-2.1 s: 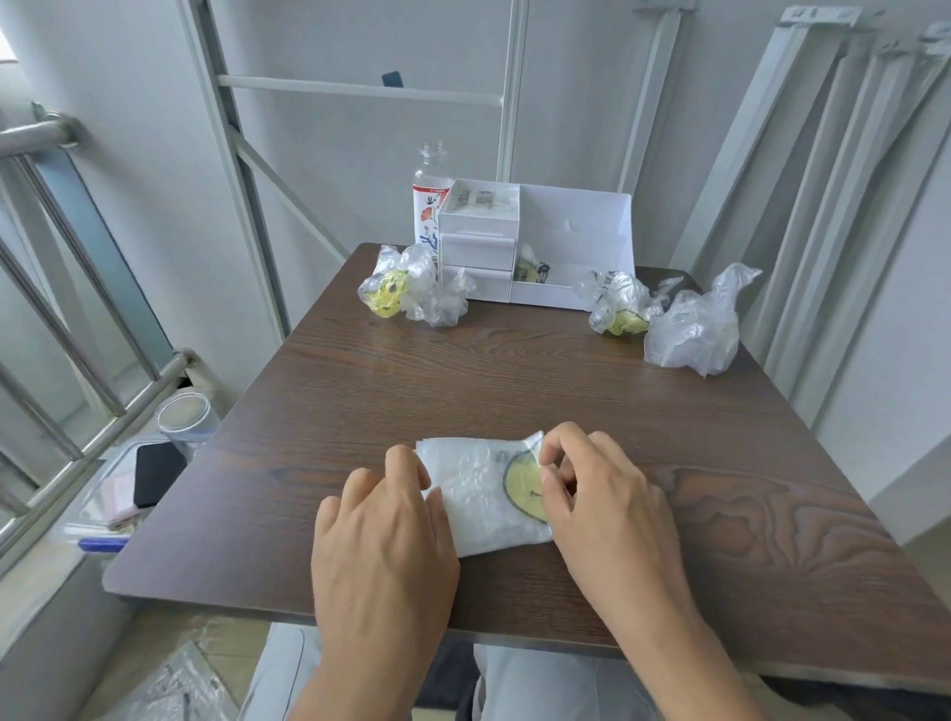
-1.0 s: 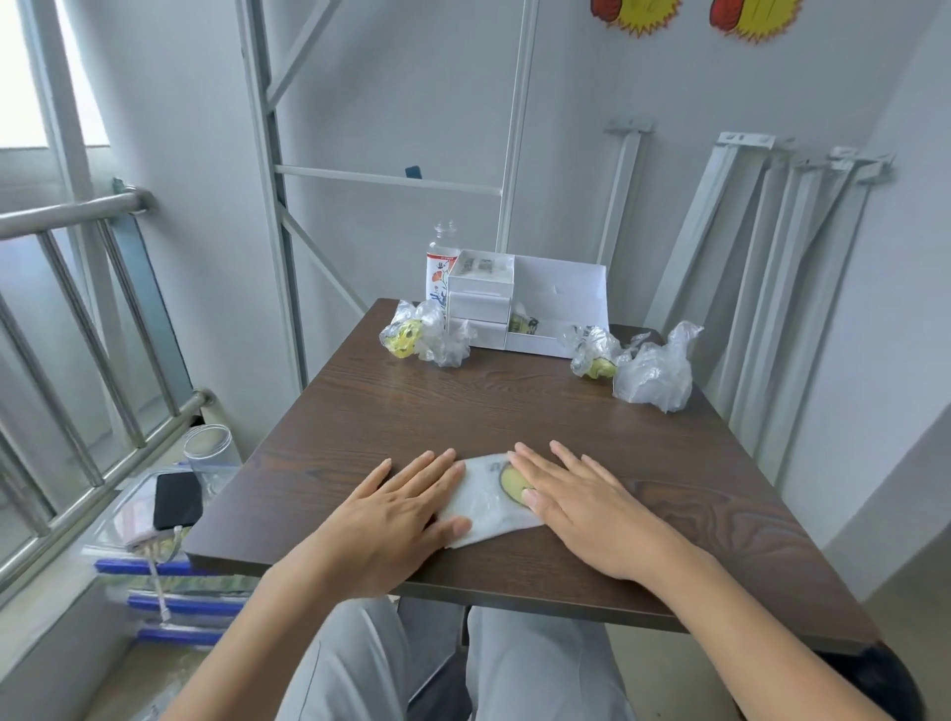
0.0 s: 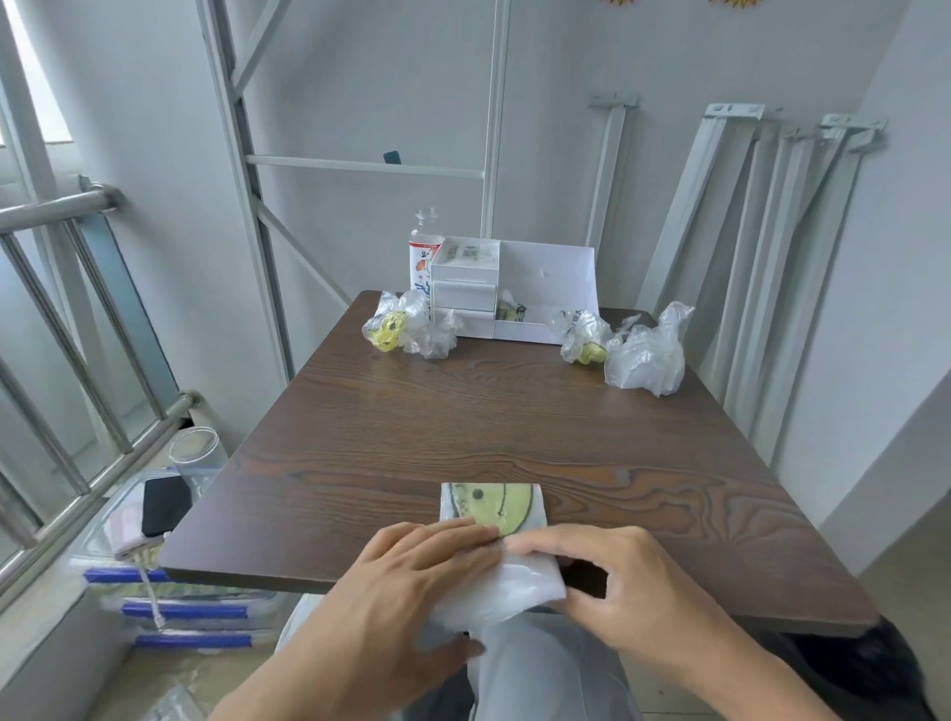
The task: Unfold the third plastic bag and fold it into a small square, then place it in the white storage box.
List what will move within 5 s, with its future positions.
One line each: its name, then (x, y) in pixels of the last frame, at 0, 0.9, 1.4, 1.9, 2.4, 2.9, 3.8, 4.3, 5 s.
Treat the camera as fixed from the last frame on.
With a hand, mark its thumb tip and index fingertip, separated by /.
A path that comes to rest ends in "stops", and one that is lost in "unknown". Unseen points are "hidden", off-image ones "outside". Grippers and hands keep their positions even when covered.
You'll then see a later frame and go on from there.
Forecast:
translucent smiley-face plastic bag: (498, 550) (493, 515) (500, 517) (495, 516) (497, 566) (506, 541) (502, 531) (508, 537) (496, 556)
left hand: (489, 644)/(517, 544) (478, 492)/(433, 454) (442, 524)/(456, 506) (455, 557)/(483, 537) (453, 636)/(512, 531) (497, 557)/(488, 580) (489, 545)/(464, 555) (478, 549)/(506, 533) (479, 572)/(490, 541)
right hand: (541, 580)/(509, 534) (537, 498)/(548, 489) (542, 500)/(554, 497) (495, 595)/(504, 559) (531, 598)/(516, 576) (543, 547)/(537, 554) (521, 525)/(540, 524) (523, 531)/(505, 515) (506, 588)/(496, 541)

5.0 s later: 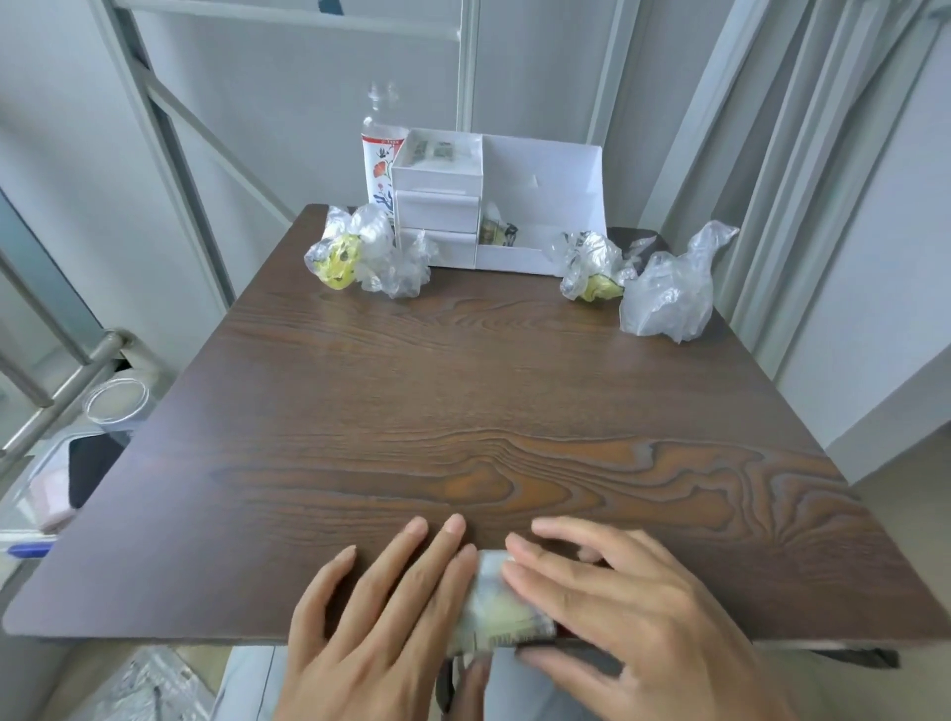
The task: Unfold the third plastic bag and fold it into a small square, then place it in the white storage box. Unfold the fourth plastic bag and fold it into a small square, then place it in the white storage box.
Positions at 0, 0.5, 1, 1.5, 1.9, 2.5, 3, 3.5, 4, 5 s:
translucent smiley-face plastic bag: (496, 604) (538, 289) (541, 198) (535, 222) (519, 237) (539, 236) stops
translucent smiley-face plastic bag: (593, 268) (593, 268) (593, 268) (593, 268) (593, 268) (593, 267) (551, 274) (442, 347) (437, 334) (434, 351)
left hand: (471, 617)/(484, 559) (531, 327)/(547, 343) (499, 299)/(502, 307) (507, 305)/(510, 313) (512, 313)/(513, 320) (513, 318)/(512, 326) (480, 304)/(484, 318) (436, 346)/(444, 316) (381, 283)/(469, 302) (373, 294)/(395, 327)
right hand: (510, 640)/(492, 565) (555, 302)/(549, 293) (556, 188)/(558, 185) (555, 212)/(556, 209) (540, 241)/(541, 236) (571, 218)/(595, 234) (553, 243)/(552, 238) (439, 291)/(438, 283) (411, 371)/(446, 334) (495, 313)/(484, 319)

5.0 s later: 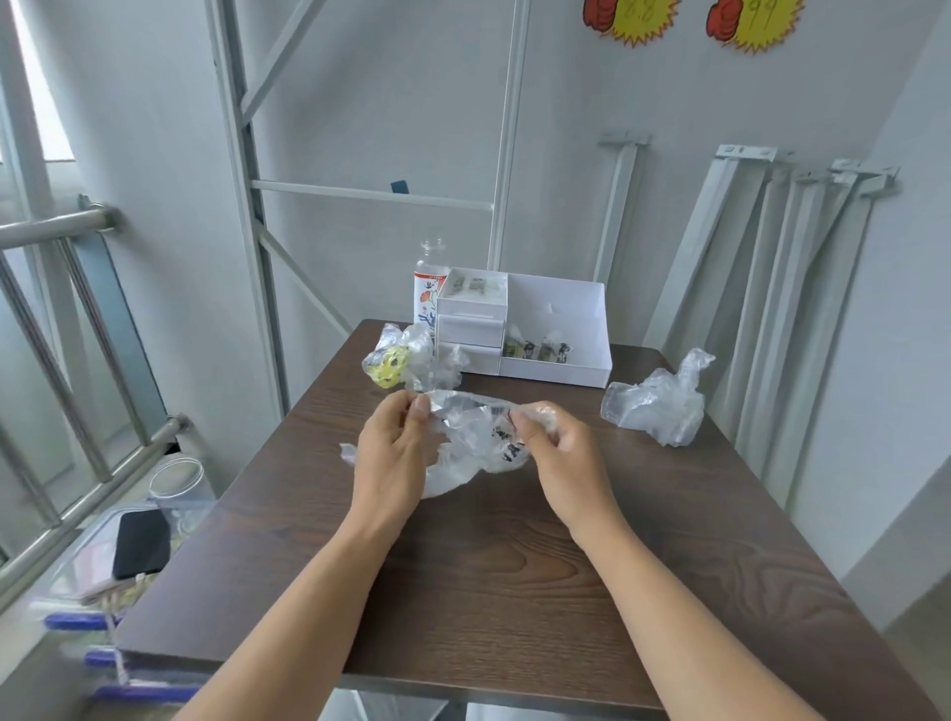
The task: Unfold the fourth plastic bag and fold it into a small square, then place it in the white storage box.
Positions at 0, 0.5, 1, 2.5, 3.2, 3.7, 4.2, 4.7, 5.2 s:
translucent smiley-face plastic bag: (464, 439) (479, 466) (496, 484) (527, 504) (544, 510) (554, 508) (529, 511) (528, 516) (541, 511)
left hand: (421, 390)/(435, 416) (478, 401)/(463, 390) (426, 380)/(449, 417) (385, 492)/(408, 487) (354, 412)/(350, 421) (394, 447)/(358, 473) (334, 405)/(329, 428) (465, 619)/(448, 562) (340, 581)/(395, 554)
right hand: (514, 409)/(505, 414) (515, 409)/(528, 419) (523, 412)/(544, 421) (589, 403)/(597, 430) (636, 426)/(647, 455) (650, 428)/(642, 435) (649, 439)/(640, 475) (558, 557)/(560, 503) (585, 567)/(554, 506)

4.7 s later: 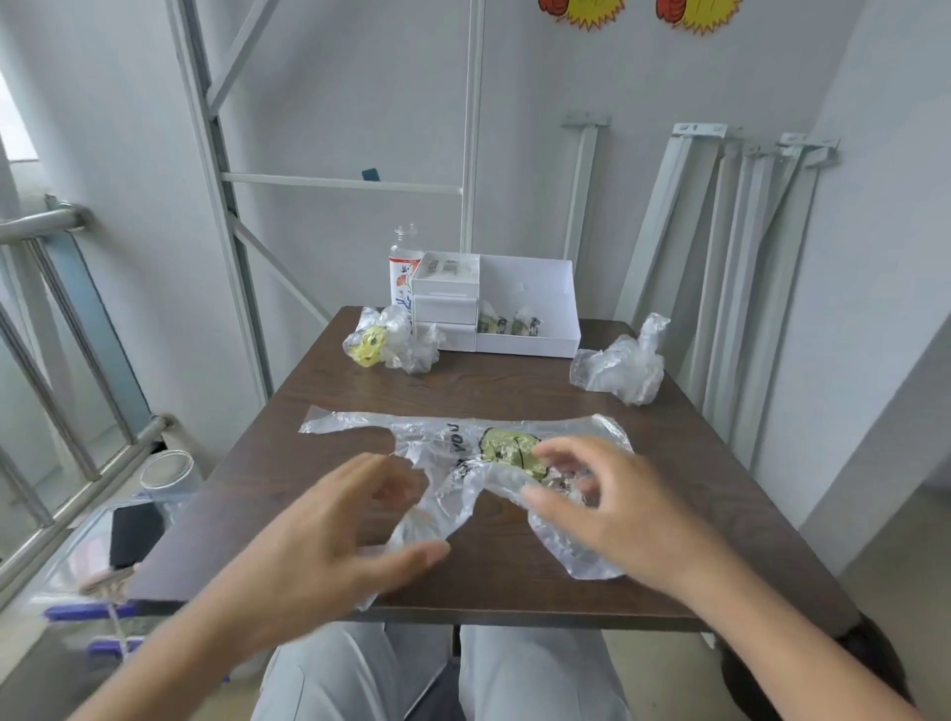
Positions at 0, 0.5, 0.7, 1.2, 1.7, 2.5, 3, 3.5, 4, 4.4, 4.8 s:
translucent smiley-face plastic bag: (498, 461) (513, 463) (512, 468) (501, 460) (500, 475) (481, 475) (442, 498) (441, 500) (446, 511) (477, 519) (481, 503)
left hand: (442, 544)/(426, 502) (331, 535)/(381, 509) (316, 524)/(351, 512) (305, 505)/(305, 507) (231, 529)/(268, 533) (207, 517)/(222, 514) (241, 500)/(303, 464) (480, 519)/(431, 454) (412, 519)/(353, 445) (434, 448)/(418, 453) (431, 436)/(408, 398)
right hand: (523, 491)/(527, 449) (553, 507)/(524, 458) (553, 512)/(518, 465) (549, 489)/(522, 472) (606, 530)/(551, 469) (615, 527)/(575, 510) (506, 645)/(482, 512) (444, 474)/(437, 430) (512, 496)/(514, 439) (513, 460)/(520, 438) (480, 449)/(494, 403)

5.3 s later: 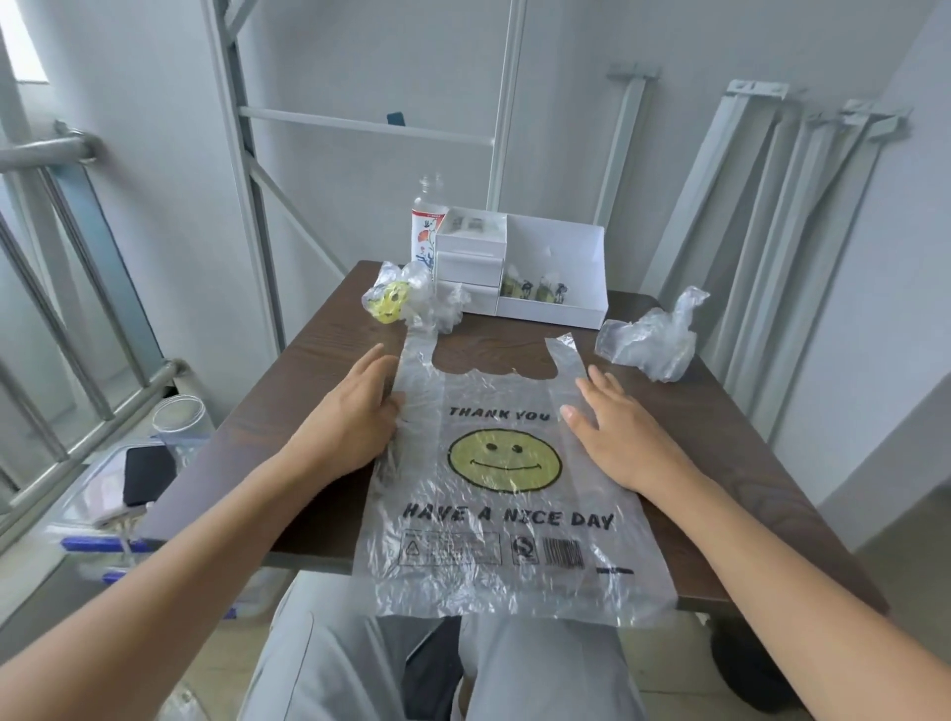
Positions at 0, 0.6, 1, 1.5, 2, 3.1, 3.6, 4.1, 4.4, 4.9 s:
translucent smiley-face plastic bag: (504, 468) (499, 464) (508, 438) (509, 456) (505, 492) (504, 496) (499, 543) (492, 511) (485, 418) (488, 422)
left hand: (393, 392)/(396, 368) (454, 453)/(441, 406) (478, 442)/(479, 447) (471, 514)/(431, 432) (443, 379)/(441, 396) (435, 360)/(429, 321) (363, 630)/(431, 487) (388, 563)/(413, 511) (390, 407)/(365, 462) (391, 396)/(374, 373)
right hand: (565, 403)/(580, 367) (526, 482)/(540, 426) (527, 455)/(546, 408) (541, 483)/(563, 421) (563, 391)/(556, 358) (569, 387)/(581, 343) (631, 683)/(596, 516) (621, 489)/(600, 503) (590, 420)/(599, 455) (576, 411)/(592, 411)

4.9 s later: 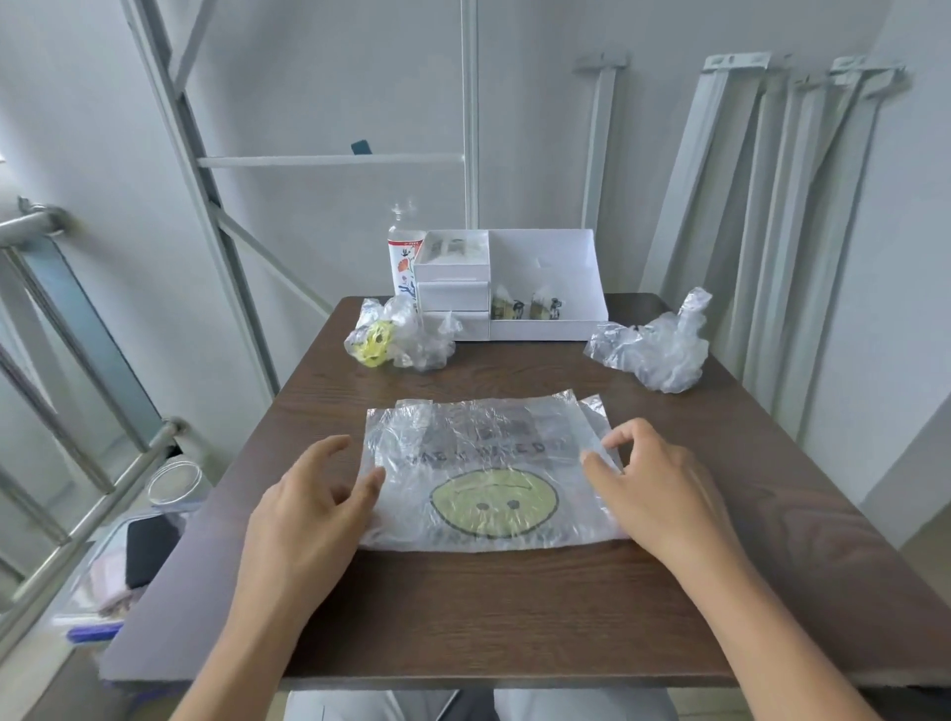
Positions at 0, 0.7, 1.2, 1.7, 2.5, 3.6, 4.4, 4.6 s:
left hand: (378, 461)/(358, 434) (382, 468)/(362, 459) (391, 475)/(364, 463) (372, 498)/(360, 498) (471, 449)/(459, 409) (490, 448)/(471, 415) (437, 459)/(404, 418) (435, 464)/(400, 418)
right hand: (588, 449)/(605, 444) (614, 464)/(607, 462) (619, 472)/(609, 476) (613, 470)/(607, 461) (491, 454)/(512, 407) (524, 432)/(547, 394) (459, 459)/(496, 413) (500, 464)/(536, 409)

